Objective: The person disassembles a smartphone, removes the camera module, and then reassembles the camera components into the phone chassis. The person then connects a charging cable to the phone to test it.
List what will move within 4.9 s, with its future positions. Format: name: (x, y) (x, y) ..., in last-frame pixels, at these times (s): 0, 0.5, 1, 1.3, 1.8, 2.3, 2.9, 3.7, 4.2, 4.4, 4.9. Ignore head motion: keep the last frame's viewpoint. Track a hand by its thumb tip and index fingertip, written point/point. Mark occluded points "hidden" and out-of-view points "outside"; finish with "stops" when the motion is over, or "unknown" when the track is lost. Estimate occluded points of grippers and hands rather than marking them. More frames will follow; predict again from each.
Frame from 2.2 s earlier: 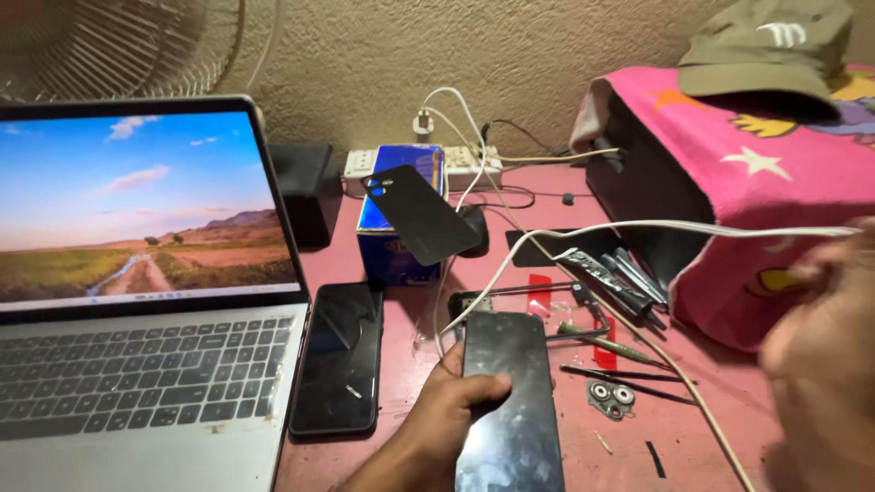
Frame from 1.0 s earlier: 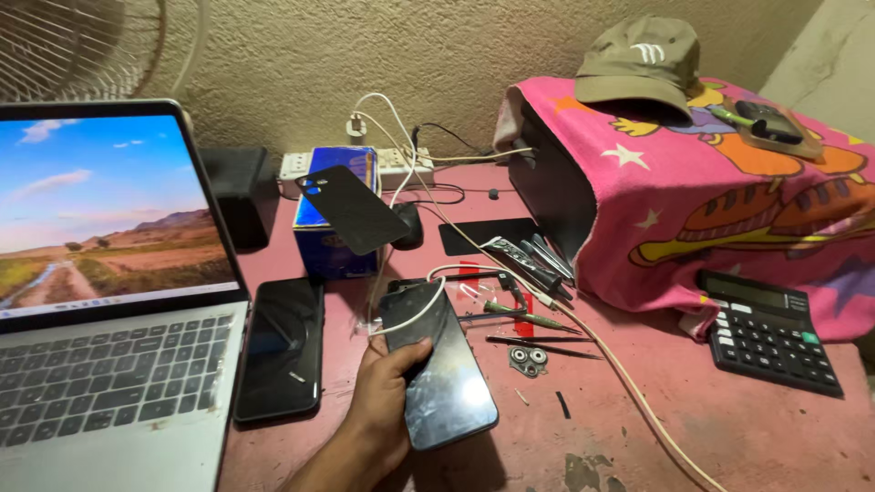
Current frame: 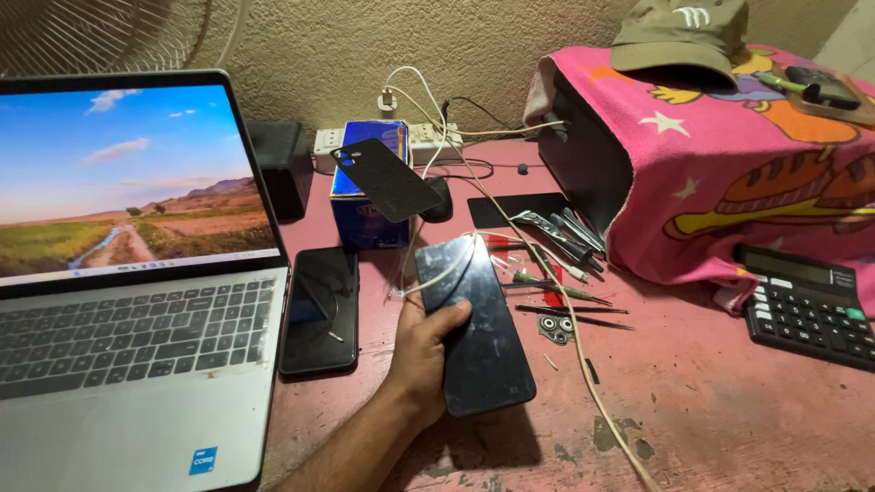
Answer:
black Xiaomi smartphone: (474, 325) (443, 308) (443, 306) (450, 313) (500, 344) (491, 348) (483, 334) (490, 345) (512, 291) (505, 295) (484, 303)
beige charging cable: (574, 328) (559, 334) (553, 326) (550, 326) (543, 268) stops
white USB cable: (421, 287) (389, 283) (397, 294) (403, 300) (448, 318) (398, 286) (389, 272) (389, 285) (415, 252) (371, 283) (371, 283)
left hand: (467, 304)/(462, 277) (426, 287)/(430, 271) (431, 293)/(423, 264) (441, 299)/(434, 267) (490, 326)/(495, 291) (447, 282)/(456, 269) (448, 283)/(447, 260) (436, 278)/(452, 272) (341, 249)/(389, 253) (451, 282)/(453, 256) (478, 313)/(485, 301)
right hand: (568, 463)/(550, 436) (487, 395)/(469, 395) (484, 404)/(475, 393) (488, 411)/(486, 370) (510, 380)/(504, 335) (496, 381)/(483, 328) (510, 313)/(499, 315) (503, 364)/(472, 333) (524, 318)/(504, 295) (515, 321)/(493, 282) (509, 326)/(492, 310)

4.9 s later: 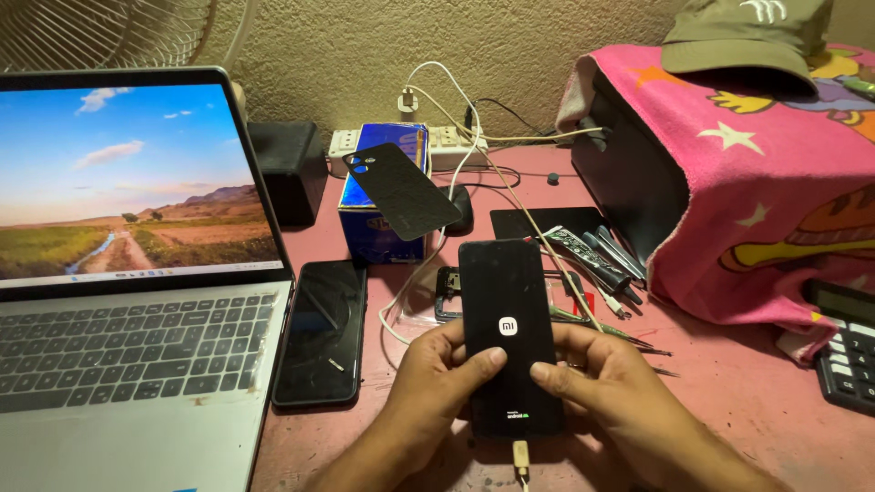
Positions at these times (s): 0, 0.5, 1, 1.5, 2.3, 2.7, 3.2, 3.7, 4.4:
left hand: (502, 352)/(510, 335) (489, 365)/(510, 330) (484, 370)/(507, 330) (486, 372)/(508, 333) (478, 335)/(505, 335) (478, 348)/(506, 337) stops
right hand: (538, 369)/(517, 344) (538, 360)/(518, 330) (534, 359)/(513, 331) (540, 358)/(517, 330) (548, 342)/(516, 334) (548, 341)/(514, 329) (548, 343)/(516, 334) stops

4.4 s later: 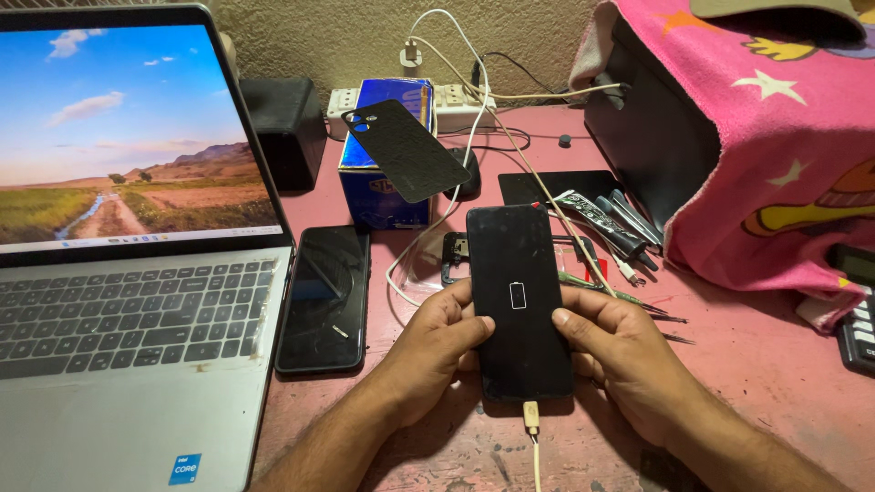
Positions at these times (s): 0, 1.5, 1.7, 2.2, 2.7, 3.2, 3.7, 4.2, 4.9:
right hand: (556, 313)/(527, 300) (540, 332)/(531, 304) stops

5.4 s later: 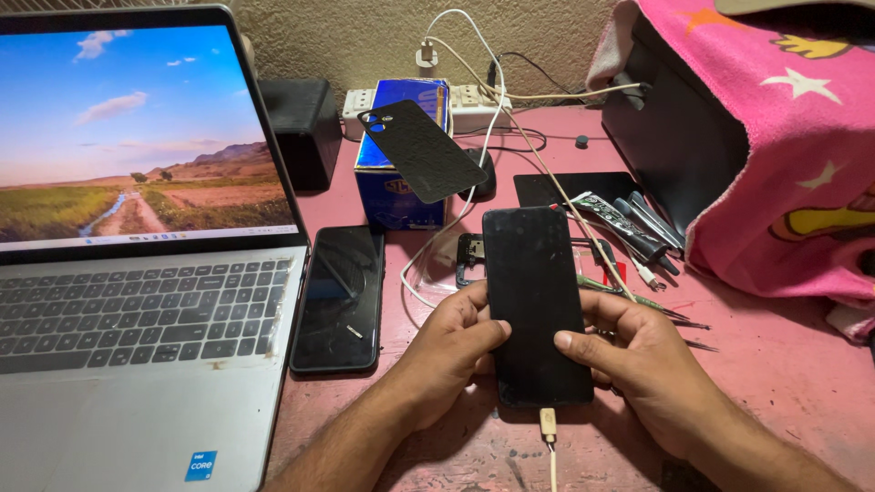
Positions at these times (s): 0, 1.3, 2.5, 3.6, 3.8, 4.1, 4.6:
black Xiaomi smartphone: (536, 306) (522, 321) stops
left hand: (510, 325)/(533, 294) (502, 288)/(511, 274) (510, 326)/(514, 275) (478, 298)/(517, 269) (493, 306)/(519, 272) (504, 308)/(517, 271) (516, 318)/(513, 270)
right hand: (564, 339)/(545, 310) (561, 349)/(569, 287) (562, 348)/(553, 293) stops

